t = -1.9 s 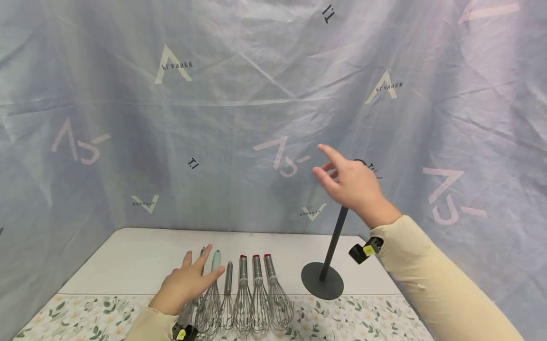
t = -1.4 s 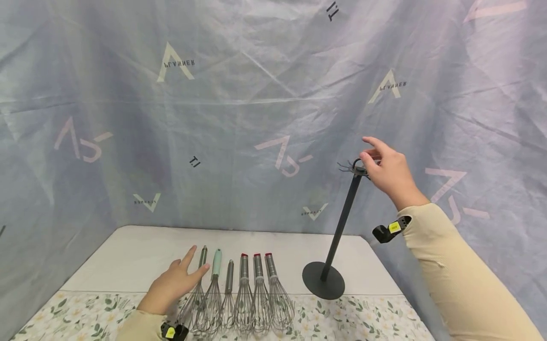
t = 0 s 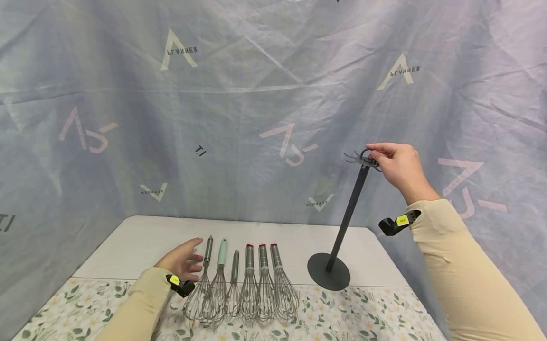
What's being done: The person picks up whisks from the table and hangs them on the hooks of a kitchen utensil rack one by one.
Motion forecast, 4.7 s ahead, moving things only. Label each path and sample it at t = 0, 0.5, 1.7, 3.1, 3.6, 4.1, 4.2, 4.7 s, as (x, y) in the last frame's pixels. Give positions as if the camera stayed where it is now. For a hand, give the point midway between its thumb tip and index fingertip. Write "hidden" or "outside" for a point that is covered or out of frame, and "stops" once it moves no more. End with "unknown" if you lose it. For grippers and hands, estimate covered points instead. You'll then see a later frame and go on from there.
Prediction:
large steel whisk: (203, 278) (205, 275) (200, 269) (199, 243) (214, 223) (233, 210) (238, 207) (262, 197)
left hand: (197, 244) (206, 245) (207, 254) (210, 222) (223, 204) (241, 190) (246, 188) (270, 182)

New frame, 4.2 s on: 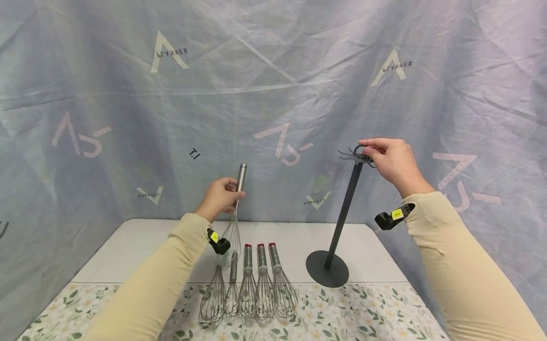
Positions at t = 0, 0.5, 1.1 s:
large steel whisk: (236, 210) (259, 199) (283, 194)
left hand: (243, 190) (267, 183) (293, 177)

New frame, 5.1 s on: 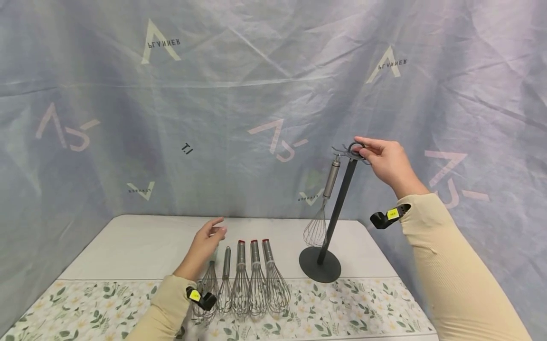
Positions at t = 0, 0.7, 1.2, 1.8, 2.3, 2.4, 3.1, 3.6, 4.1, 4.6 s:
mint green handled whisk: (209, 277) (209, 277) (209, 277) (211, 277) (208, 273) (209, 273) (203, 272) (202, 272) (196, 267) (198, 257)
left hand: (224, 223) (203, 248) (209, 260) (214, 260) (213, 259) (212, 259) (207, 255) (205, 252) (202, 244) (203, 231)

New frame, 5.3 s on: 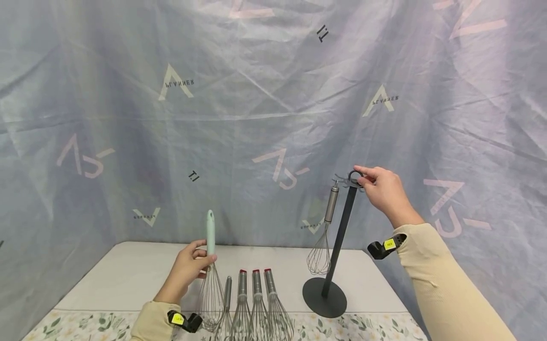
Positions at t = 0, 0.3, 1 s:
mint green handled whisk: (211, 266) (214, 263) (217, 256)
left hand: (212, 249) (215, 244) (218, 239)

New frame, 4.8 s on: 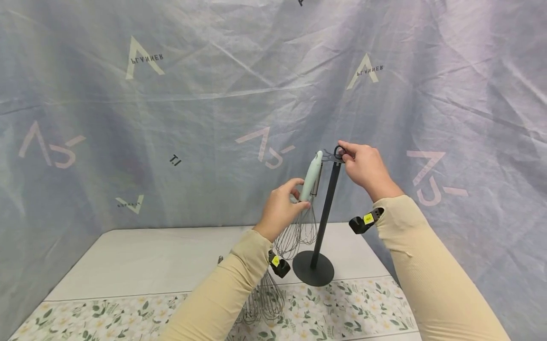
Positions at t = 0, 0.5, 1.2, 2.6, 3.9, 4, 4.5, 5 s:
mint green handled whisk: (303, 204) (309, 206) (313, 201) stops
small steel whisk: (220, 261) (220, 261) (220, 261) (220, 261) (220, 261) (220, 261) (229, 282) (228, 281)
left hand: (309, 193) (313, 196) (312, 216) (263, 245) (219, 262) (219, 262) (222, 273) (222, 272)

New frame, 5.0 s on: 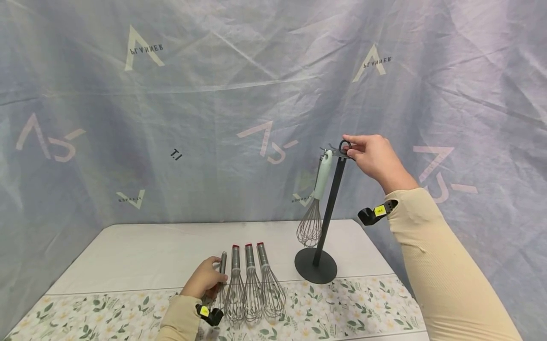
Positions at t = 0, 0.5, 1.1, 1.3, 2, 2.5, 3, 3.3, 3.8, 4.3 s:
small steel whisk: (221, 283) (216, 276) (224, 258) (229, 257) (235, 244) (233, 229) (246, 230) (260, 230) (273, 222) (281, 206)
left hand: (223, 270) (221, 264) (225, 251) (227, 246) (234, 229) (244, 217) (253, 210) (259, 209) (269, 203) (282, 198)

